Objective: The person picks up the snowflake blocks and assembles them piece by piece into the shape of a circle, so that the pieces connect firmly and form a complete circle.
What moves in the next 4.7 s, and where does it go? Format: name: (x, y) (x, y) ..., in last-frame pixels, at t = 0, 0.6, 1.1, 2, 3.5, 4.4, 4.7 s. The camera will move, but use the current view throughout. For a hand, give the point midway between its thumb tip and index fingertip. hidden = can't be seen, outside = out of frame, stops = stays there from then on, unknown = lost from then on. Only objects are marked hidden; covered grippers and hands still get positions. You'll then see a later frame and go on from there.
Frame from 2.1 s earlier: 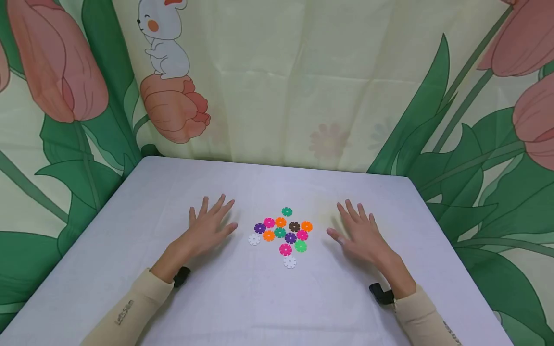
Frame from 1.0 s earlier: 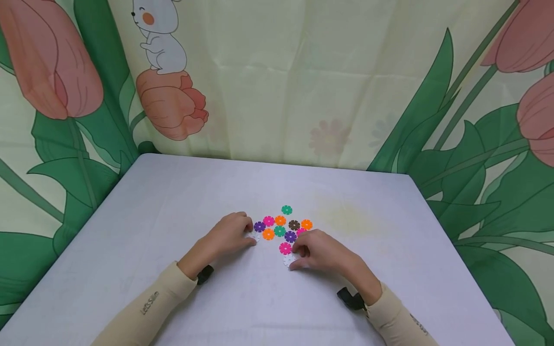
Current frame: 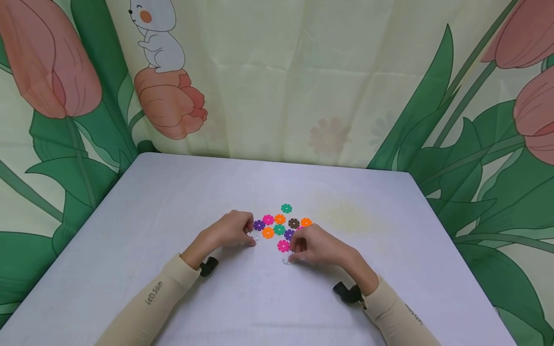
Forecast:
white snowflake block: (255, 235) (267, 233) (279, 230) stops
white snowflake block: (287, 258) (288, 245) (291, 234) (289, 235) (288, 233) stops
left hand: (255, 239) (265, 241) (276, 239) (279, 238) (280, 237) (281, 232) (285, 240)
right hand: (293, 260) (296, 252) (297, 242) (296, 242) stops

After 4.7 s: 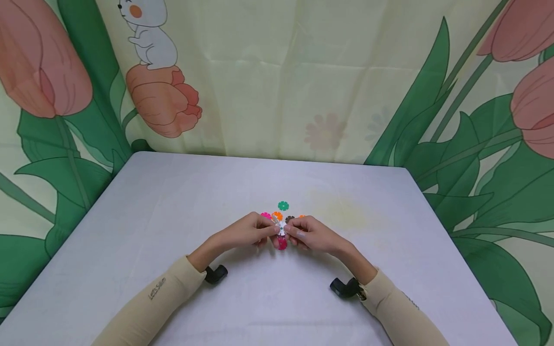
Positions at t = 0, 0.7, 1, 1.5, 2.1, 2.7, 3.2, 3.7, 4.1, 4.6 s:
white snowflake block: (280, 227) (272, 217) stops
orange snowflake block: (302, 217) (302, 217) (302, 217) (303, 220) (308, 221) (307, 220) (302, 218) (293, 221) (289, 222) (287, 222)
right hand: (290, 237) (305, 223) (310, 220) (307, 221) (313, 222) (314, 221) (309, 222) (297, 224) (292, 226) (291, 227)

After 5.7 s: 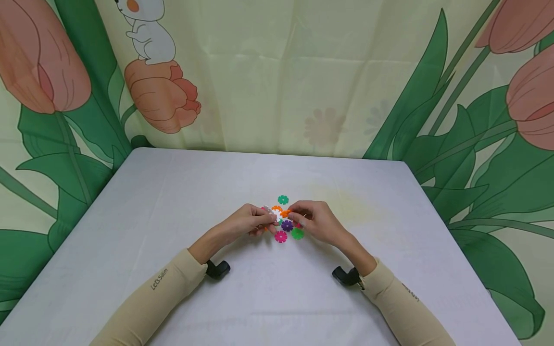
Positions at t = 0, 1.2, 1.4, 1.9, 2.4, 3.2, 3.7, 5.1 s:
right hand: (291, 219) (289, 220) (289, 219) (289, 220) (303, 221) (304, 224) (305, 223) (299, 220)

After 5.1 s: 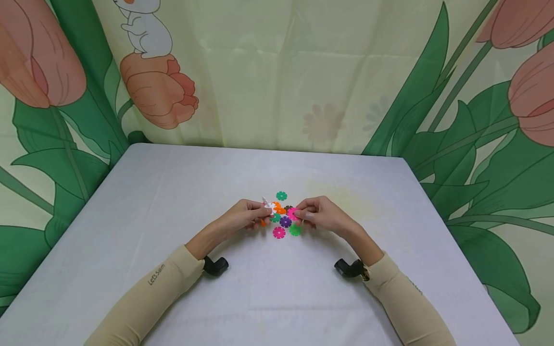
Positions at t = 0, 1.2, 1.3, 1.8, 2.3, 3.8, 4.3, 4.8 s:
pink snowflake block: (293, 213) (290, 216) (289, 216) (289, 217) (289, 219) (282, 222) (279, 218) (278, 216)
left hand: (274, 217) (275, 220) (274, 220) (274, 222) (274, 223) (280, 229) (278, 225) (277, 223)
right hand: (297, 216) (295, 219) (294, 219) (294, 221) (293, 221) (289, 226) (296, 221) (297, 232)

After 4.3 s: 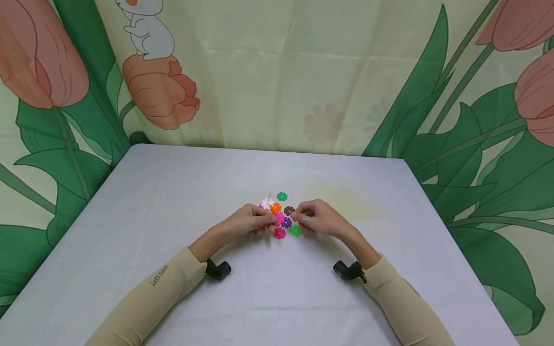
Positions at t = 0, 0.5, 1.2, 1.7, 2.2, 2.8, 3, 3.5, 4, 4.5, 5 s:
light green snowflake block: (295, 231) (295, 230) (296, 229) (296, 225) (294, 220) (288, 217) stops

